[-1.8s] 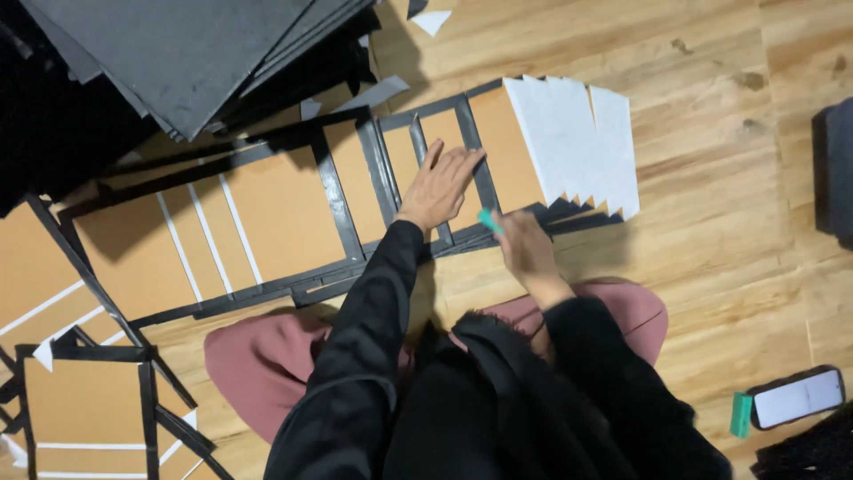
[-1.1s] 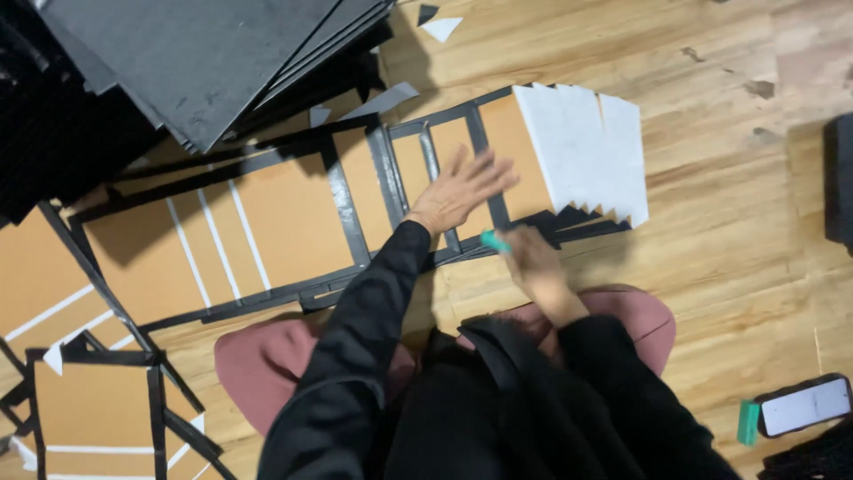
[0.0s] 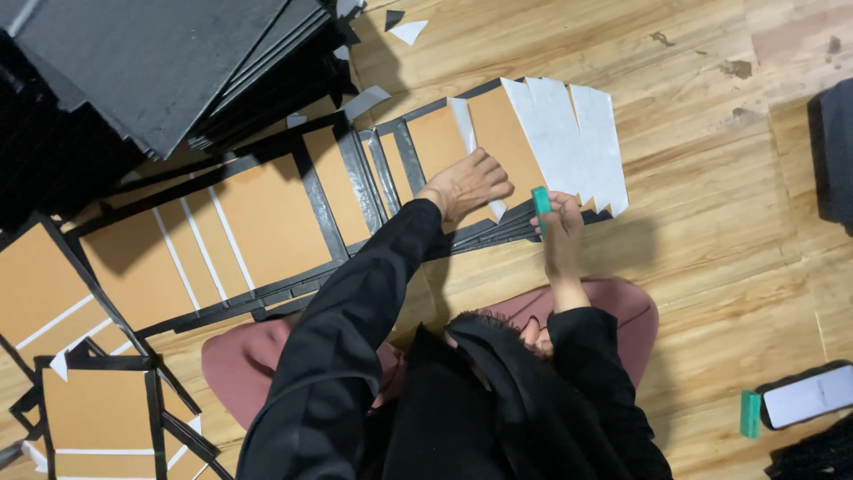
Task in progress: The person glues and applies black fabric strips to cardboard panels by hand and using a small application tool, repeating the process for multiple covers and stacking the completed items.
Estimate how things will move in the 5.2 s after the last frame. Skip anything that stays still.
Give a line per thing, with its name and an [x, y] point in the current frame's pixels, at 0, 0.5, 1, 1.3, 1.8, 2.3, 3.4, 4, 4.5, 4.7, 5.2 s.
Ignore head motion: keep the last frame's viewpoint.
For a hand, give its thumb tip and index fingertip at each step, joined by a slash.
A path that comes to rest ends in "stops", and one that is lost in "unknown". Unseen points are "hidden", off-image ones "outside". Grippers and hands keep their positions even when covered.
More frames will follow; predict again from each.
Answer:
green plastic scraper tool: [542, 204] [545, 205] [447, 101] [476, 182] [493, 208] [557, 208] [561, 186] [488, 125] [513, 232] [549, 215] [586, 201]
left hand: [455, 209]/[499, 189] [467, 205]/[486, 194] [469, 194]/[465, 195] [460, 184]/[460, 179] [460, 196]/[468, 175] [457, 200]/[475, 187] [493, 194]/[510, 177] [494, 185]/[495, 183] [496, 195]/[513, 179] [492, 196]/[502, 182] [525, 179]/[544, 162]
right hand: [543, 215]/[544, 199] [545, 216]/[547, 199] [453, 115]/[448, 95] [485, 190]/[482, 176] [491, 219]/[497, 213] [548, 221]/[578, 198] [557, 193]/[564, 180] [497, 137]/[495, 122] [525, 242]/[523, 239] [553, 229]/[561, 220] [576, 201]/[578, 210]

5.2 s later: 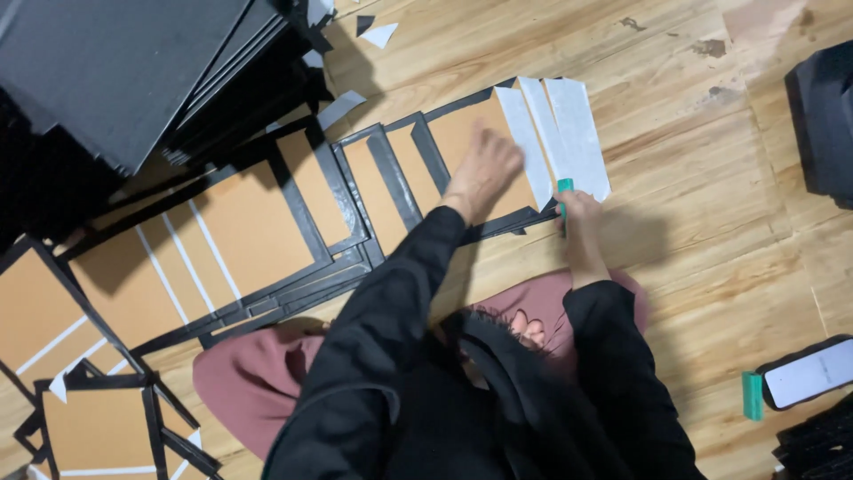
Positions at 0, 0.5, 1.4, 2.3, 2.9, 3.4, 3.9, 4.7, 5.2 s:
green plastic scraper tool: [565, 192] [561, 197] [484, 107] [575, 199] [586, 183] [605, 177] [600, 177] [518, 142] [522, 167]
left hand: [498, 173]/[515, 155] [524, 172]/[533, 173] [491, 192]/[501, 187] [464, 193]/[470, 186] [557, 155]/[585, 143] [531, 180]/[546, 174] [516, 182]/[549, 156] [507, 189]/[515, 170] [499, 180]/[509, 159]
right hand: [555, 192]/[558, 201] [552, 205]/[548, 195] [490, 119]/[489, 104] [572, 214]/[587, 197] [575, 190]/[583, 183] [586, 185]/[591, 175] [586, 180]/[590, 171] [519, 150]/[521, 137] [527, 176]/[532, 170]

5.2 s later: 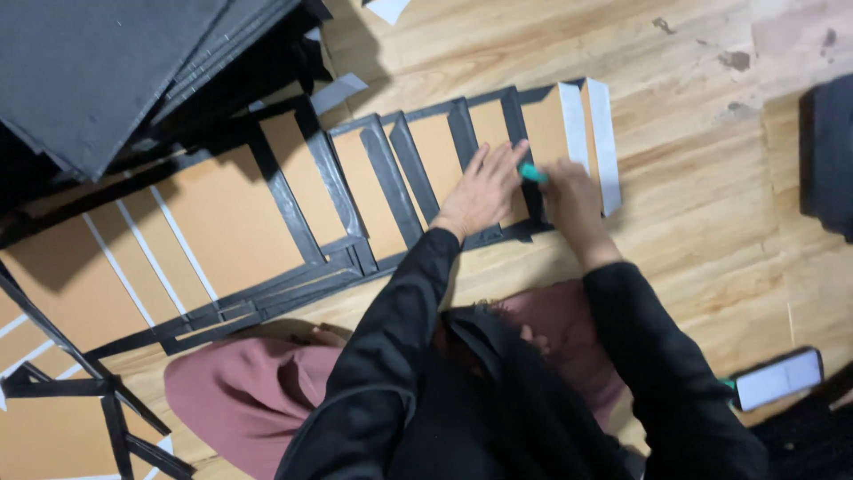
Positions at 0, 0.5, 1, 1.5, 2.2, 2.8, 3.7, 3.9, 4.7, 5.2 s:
green plastic scraper tool: [532, 173] [602, 215] [590, 217] [569, 234] [524, 80] [534, 248] [642, 190] [631, 200] [611, 102] [610, 205]
left hand: [511, 190]/[523, 167] [509, 189]/[527, 172] [495, 178]/[496, 162] [532, 184]/[549, 170] [522, 203]/[531, 172] [512, 198]/[538, 165] [608, 163]/[648, 153] [620, 173]/[641, 166] [576, 211]/[587, 178] [573, 205]/[586, 174]
right hand: [536, 184]/[542, 178] [592, 213]/[607, 195] [560, 211]/[567, 200] [539, 233]/[541, 194] [528, 94]/[520, 75] [535, 244]/[537, 229] [615, 206]/[621, 202] [602, 213]/[611, 206] [588, 108]/[594, 102] [603, 213]/[605, 200]

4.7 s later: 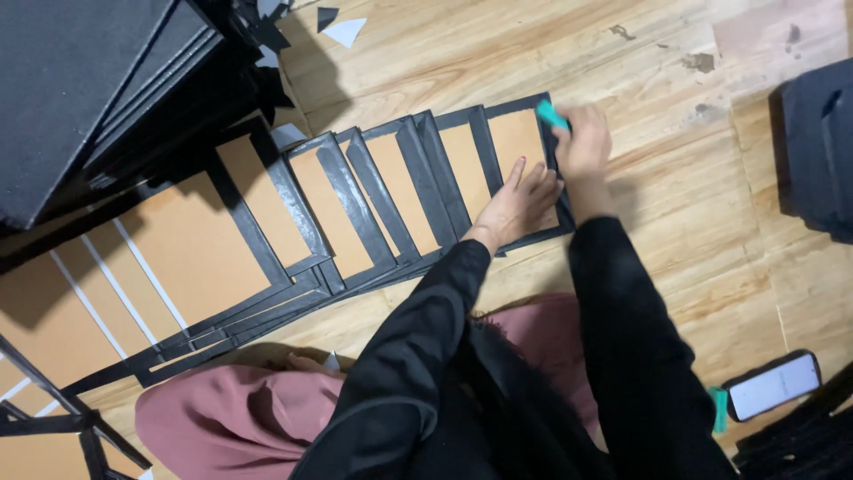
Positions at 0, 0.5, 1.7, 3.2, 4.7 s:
green plastic scraper tool: [552, 116] [570, 214] [548, 184] [580, 297] [580, 297]
stack of black-edged cardboard panels: [277, 237] [277, 234] [266, 238] [152, 300] [398, 208]
left hand: [551, 220]/[560, 187] [547, 215]/[556, 184] [524, 219]/[536, 204] [93, 342]/[52, 343] [236, 239]/[204, 239]
right hand: [551, 118]/[558, 112] [578, 222]/[578, 208] [551, 180]/[562, 165] [256, 267]/[290, 229] [528, 155]/[568, 164]

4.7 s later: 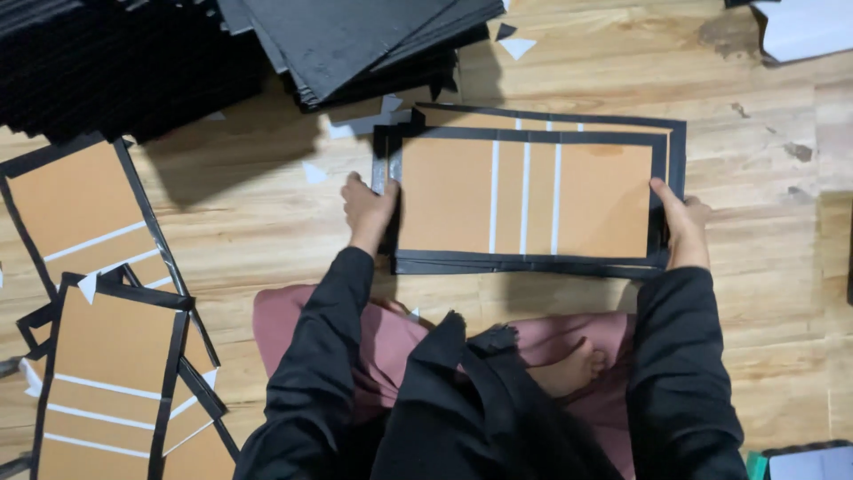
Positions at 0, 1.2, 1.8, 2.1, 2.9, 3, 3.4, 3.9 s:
stack of black-edged cardboard panels: [529, 195] [541, 223] [484, 268] [491, 283] [465, 267] [464, 270] [458, 269] [459, 261]
left hand: [393, 181]/[356, 176] [349, 261]/[336, 236] [325, 286]/[300, 262] [357, 330]/[336, 249] [422, 285]/[399, 250] [428, 293]/[408, 246] [560, 293]/[560, 242] [576, 267]/[559, 235]
right hand: [653, 180]/[677, 200] [704, 282]/[772, 253] [633, 283]/[683, 265] [604, 306]/[654, 260] [677, 315]/[769, 266] [686, 305]/[737, 277] [643, 294]/[666, 292] [664, 324]/[658, 295]

